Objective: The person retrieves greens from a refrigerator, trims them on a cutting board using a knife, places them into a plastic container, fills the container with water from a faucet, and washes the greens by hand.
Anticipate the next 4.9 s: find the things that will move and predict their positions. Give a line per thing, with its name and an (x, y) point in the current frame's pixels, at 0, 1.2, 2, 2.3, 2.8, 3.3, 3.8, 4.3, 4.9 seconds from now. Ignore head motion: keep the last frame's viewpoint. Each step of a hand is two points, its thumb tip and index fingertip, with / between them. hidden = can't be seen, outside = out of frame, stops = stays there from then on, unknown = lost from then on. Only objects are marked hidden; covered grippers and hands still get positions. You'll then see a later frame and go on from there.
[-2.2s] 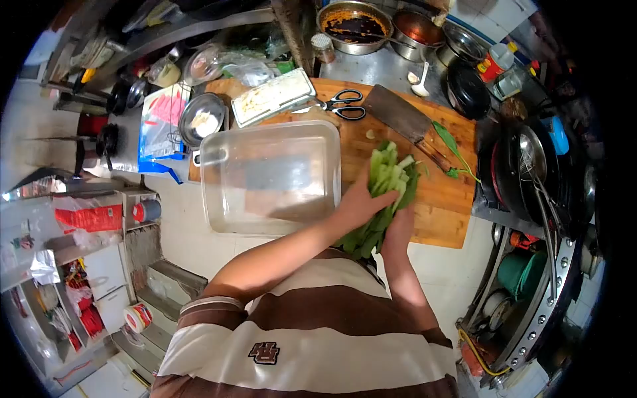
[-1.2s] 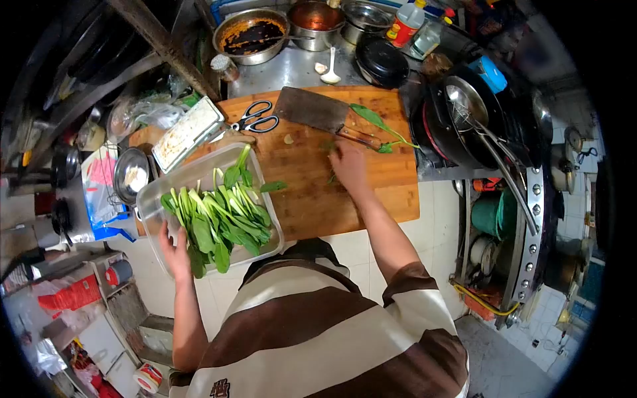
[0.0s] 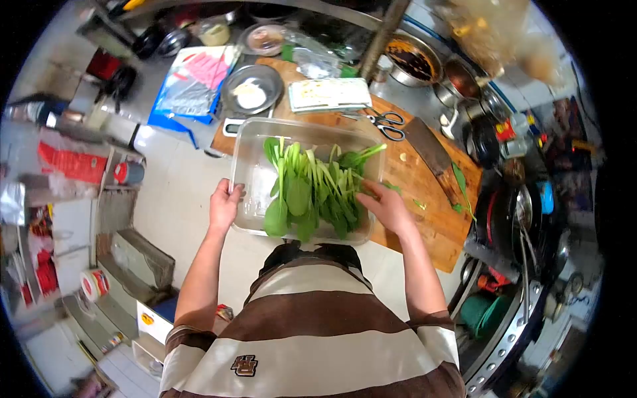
bunch of leafy greens: (314, 191) (224, 390) outside outside outside stops
clear plastic container: (307, 181) outside outside outside outside stops
left hand: (239, 187)/(238, 189) outside outside outside outside outside outside stops
right hand: (366, 194)/(366, 188) (201, 383)/(186, 381) outside outside outside stops

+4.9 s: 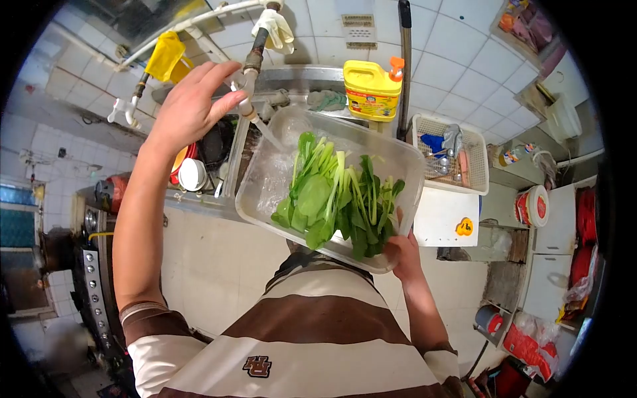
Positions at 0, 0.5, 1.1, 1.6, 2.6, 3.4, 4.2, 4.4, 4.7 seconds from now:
right hand: (392, 240)/(395, 211) (404, 247)/(404, 210) (405, 245)/(406, 206) (403, 243)/(403, 208) (401, 243)/(401, 210) (395, 243)/(396, 212) (392, 244)/(392, 215) stops

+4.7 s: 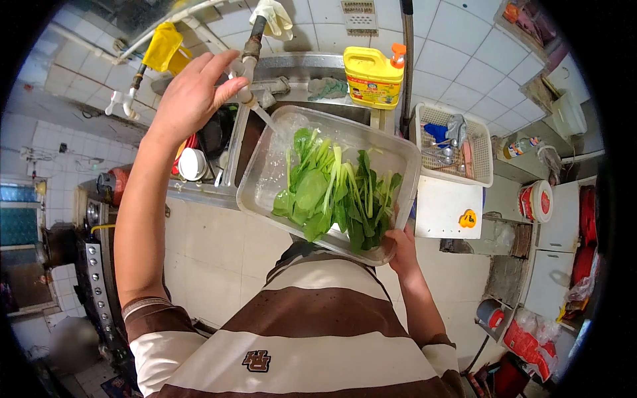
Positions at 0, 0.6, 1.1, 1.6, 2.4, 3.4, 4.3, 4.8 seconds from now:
bunch of leafy greens: (335, 190) (336, 191) (338, 195) (339, 199) (359, 210) (358, 205) (358, 210) (360, 211)
clear plastic container: (328, 183) (331, 185) (334, 188) (334, 191) (357, 203) stops
white faucet handle: (233, 74) (232, 74) (228, 73) (217, 71) (209, 69) stops
left hand: (243, 82)/(233, 55) (239, 82)/(237, 54) (231, 83)/(234, 53) (211, 86)/(208, 53) (299, 203)/(297, 193) (349, 192)/(344, 172) (364, 197)/(362, 179) (360, 197)/(365, 188)
right hand: (389, 233)/(390, 207) (386, 232)/(384, 214) (386, 233)/(385, 214) (385, 235)/(385, 217) (408, 233)/(406, 222) (381, 201)/(391, 184) (366, 201)/(374, 186) (369, 200)/(372, 189)

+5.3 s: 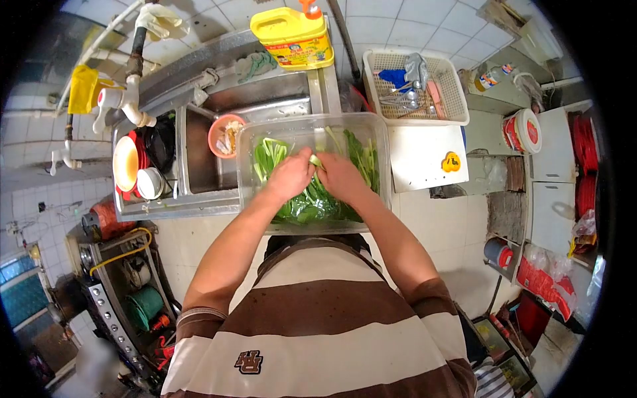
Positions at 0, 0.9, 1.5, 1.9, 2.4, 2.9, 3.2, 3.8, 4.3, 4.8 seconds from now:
left hand: (310, 166)/(306, 162) (312, 173)/(312, 163) (306, 170)/(308, 154) (309, 176)/(307, 168) (310, 179)/(308, 166) (287, 178)/(292, 174) (231, 146)/(220, 129) (302, 175)/(294, 164) (287, 171)/(287, 168) (284, 164)/(285, 163)
right hand: (320, 170)/(321, 157) (319, 176)/(319, 162) (318, 173)/(318, 172) (317, 172)/(313, 160) (316, 178)/(318, 184) (305, 185)/(308, 191) (323, 175)/(326, 174) (298, 168)/(299, 155) (304, 173)/(302, 160) (303, 164)/(304, 149)

